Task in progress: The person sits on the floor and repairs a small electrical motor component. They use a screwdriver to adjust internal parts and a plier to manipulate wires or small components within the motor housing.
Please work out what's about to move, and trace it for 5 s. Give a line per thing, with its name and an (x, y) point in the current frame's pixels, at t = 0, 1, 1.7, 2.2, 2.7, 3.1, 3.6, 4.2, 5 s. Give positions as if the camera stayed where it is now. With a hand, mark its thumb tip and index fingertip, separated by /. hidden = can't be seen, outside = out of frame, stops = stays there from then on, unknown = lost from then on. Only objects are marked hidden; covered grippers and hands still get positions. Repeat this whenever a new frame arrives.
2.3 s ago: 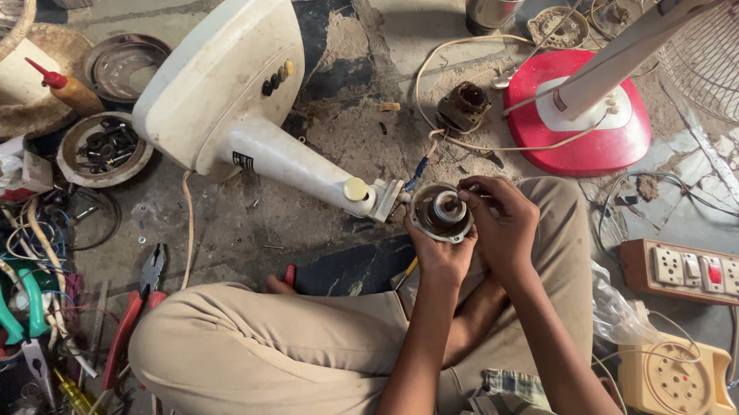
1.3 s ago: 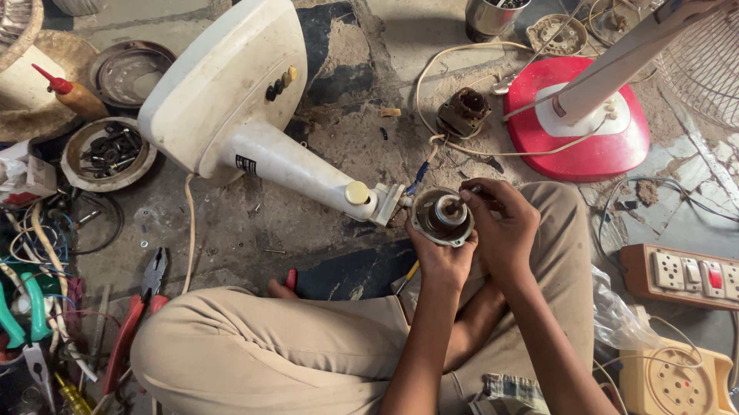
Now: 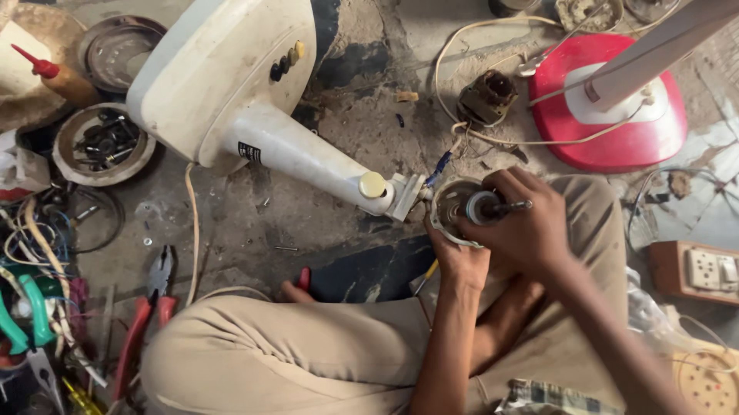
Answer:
round metal motor housing: (457, 213) (450, 222) (455, 238) (466, 233) (471, 216) stops
rotor with steel shaft: (483, 207) (489, 202) (505, 239) (605, 251) (540, 282) (516, 343) (449, 346) (426, 260) (433, 278)
white table fan base with neck: (249, 112) (243, 122) (287, 83) (329, 60) stops
small dark sandpaper scrap: (515, 152) (515, 152) (515, 152) (515, 152) (515, 152) (515, 152) (515, 152) (512, 144) (486, 245)
left hand: (425, 204)/(457, 184) (425, 210)/(466, 192) (425, 225)/(446, 217) (429, 228)/(453, 216) (497, 326)/(473, 285) (550, 378)/(504, 319) (463, 342)/(448, 310) (454, 258)/(445, 251) (461, 277)/(450, 260)
right hand: (461, 214)/(487, 191) (487, 231)/(460, 204) (505, 265)/(501, 249) (610, 274)/(572, 256) (559, 292)/(528, 254) (541, 309)/(507, 292) (493, 358)/(466, 310) (507, 145)/(506, 143) (496, 261)/(480, 242)

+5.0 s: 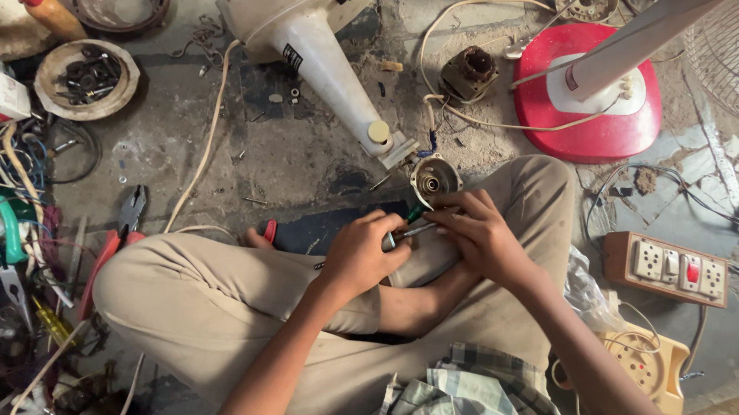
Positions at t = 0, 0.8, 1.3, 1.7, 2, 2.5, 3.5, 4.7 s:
rotor with steel shaft: (383, 242) (414, 254) (436, 273) (435, 278) (431, 279) (448, 297) (454, 304) (464, 300)
small dark sandpaper scrap: (439, 219) (479, 270) (503, 300) (501, 301) (483, 305) hidden hidden (527, 341)
left hand: (409, 244)/(403, 228) (439, 268)/(430, 255) (460, 289)/(458, 272) (460, 290)/(463, 276) (458, 300)/(463, 260) (460, 309)/(459, 285) (467, 307)/(463, 299) (459, 290)/(476, 281)
right hand: (444, 234)/(430, 214) (454, 264)/(453, 249) (507, 292)/(502, 284) (499, 300)/(498, 290) (483, 288)/(486, 296) (498, 320)/(499, 312) (488, 331)/(485, 324) (531, 337)/(528, 326)

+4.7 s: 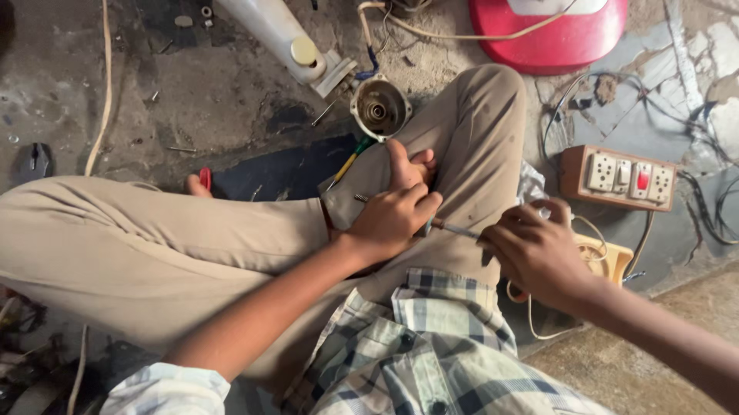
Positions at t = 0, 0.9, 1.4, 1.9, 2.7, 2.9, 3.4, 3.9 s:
small dark sandpaper scrap: (486, 251) (553, 240) (511, 226) (476, 233) (483, 239) hidden hidden hidden
right hand: (488, 244)/(485, 236) (560, 239)/(557, 226) (514, 241)/(506, 219) (475, 231)/(479, 229) (487, 247)/(485, 238) (457, 240)/(458, 232) (459, 247)/(448, 229) (472, 253)/(471, 243)

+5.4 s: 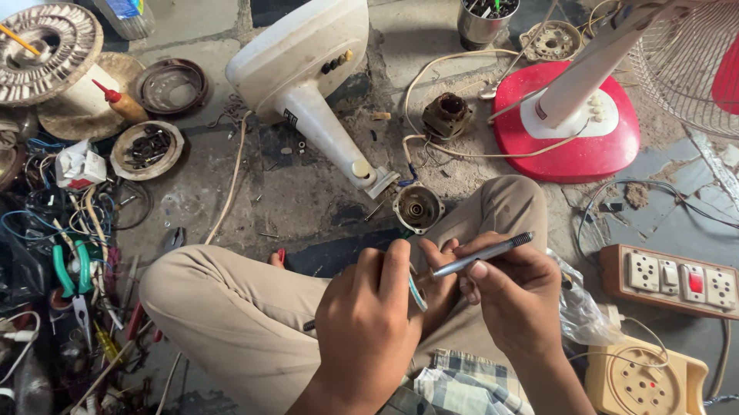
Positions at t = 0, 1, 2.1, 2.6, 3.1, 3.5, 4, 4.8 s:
round metal motor housing: (418, 207) (418, 207) (410, 213) (410, 215) (407, 218) (411, 220) stops
rotor with steel shaft: (410, 286) (449, 279) (449, 206) (445, 203) (453, 209) (451, 212) (448, 207) (441, 213)
left hand: (409, 290)/(400, 244) (428, 281)/(426, 276) (399, 202)/(402, 215) (399, 204)/(400, 219) (398, 206)/(398, 221) (403, 209)/(399, 225) stops
right hand: (478, 268)/(470, 250) (441, 279)/(437, 250) (446, 215)/(450, 195) (436, 211)/(446, 196) (437, 211)/(441, 195) (432, 221)/(450, 208) (429, 224)/(438, 195) (438, 228)/(420, 201)

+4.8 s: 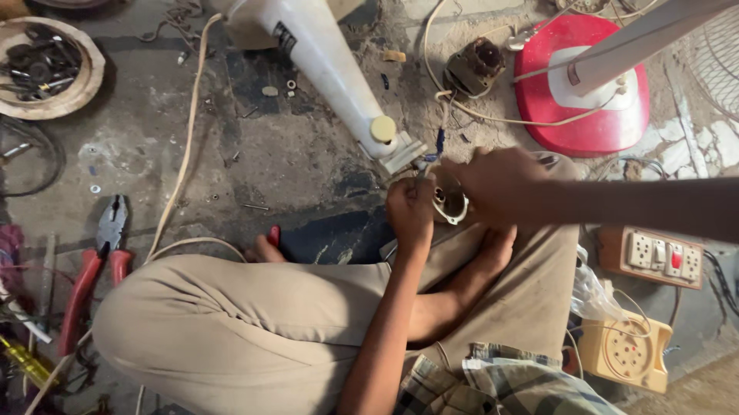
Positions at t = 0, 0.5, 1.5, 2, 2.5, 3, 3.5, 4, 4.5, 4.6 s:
round metal motor housing: (447, 196) (457, 185) (333, 208) (295, 213) (284, 211) (291, 220) (288, 209) (348, 203) (377, 196) (378, 197)
rotor with steel shaft: (485, 187) (497, 162) (392, 213) (362, 222) (299, 219) (394, 207) (504, 196) (448, 179) stops
white table fan base with neck: (300, 23) (302, 10) outside outside outside outside outside (326, 5) outside outside
left hand: (430, 178)/(425, 190) (424, 172)/(429, 182) (367, 226)/(313, 175) (287, 213)/(294, 185) (263, 220)/(278, 209) (252, 221)/(263, 199) (234, 210)/(254, 188) (297, 200)/(340, 175) (336, 197)/(366, 176) (339, 197)/(369, 178)
right hand: (478, 205)/(456, 167) (505, 183)/(499, 148) (385, 238)/(390, 191) (358, 255)/(362, 204) (307, 244)/(299, 200) (404, 238)/(404, 201) (502, 219)/(503, 183) (506, 198)/(504, 164) (582, 275)/(588, 254) (567, 272)/(593, 245)

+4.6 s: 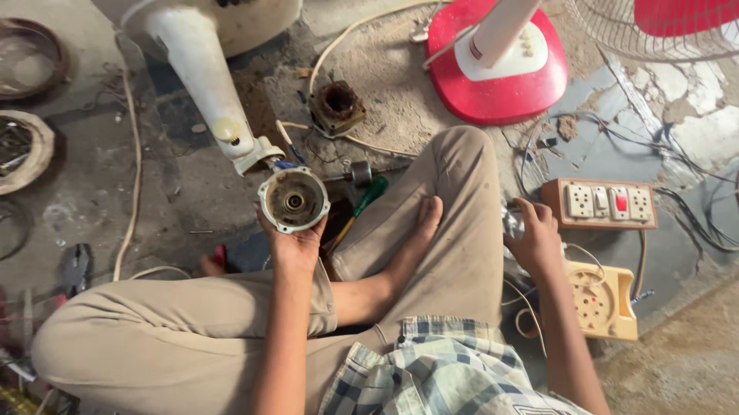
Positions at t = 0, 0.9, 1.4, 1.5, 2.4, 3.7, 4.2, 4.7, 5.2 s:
round metal motor housing: (293, 199) (305, 188) (284, 197) (284, 197) (297, 193) (270, 202) (260, 211) (265, 218) (270, 216)
rotor with steel shaft: (360, 173) (360, 173) (360, 173) (360, 173) (356, 164) (345, 186) (316, 179) (303, 194) (298, 197)
white table fan base with neck: (188, 28) (186, 19) (179, 19) (179, 19) (179, 19) (179, 19) (179, 19) (166, 45) (140, 57)
left hand: (256, 206)/(286, 185) (266, 202)/(292, 188) (265, 259)/(273, 254) (286, 265)/(290, 259) (259, 181)/(284, 174) (235, 206)/(259, 179) (231, 205)/(251, 188) (240, 204)/(259, 192) (239, 209)/(263, 189)
right hand: (504, 235)/(520, 203) (518, 198)/(528, 189) (416, 203)/(416, 187) (411, 204)/(408, 188) (332, 173)/(336, 162) (329, 222)/(325, 173) (304, 216)/(314, 172) (270, 226)/(293, 206) (303, 192)/(305, 171)

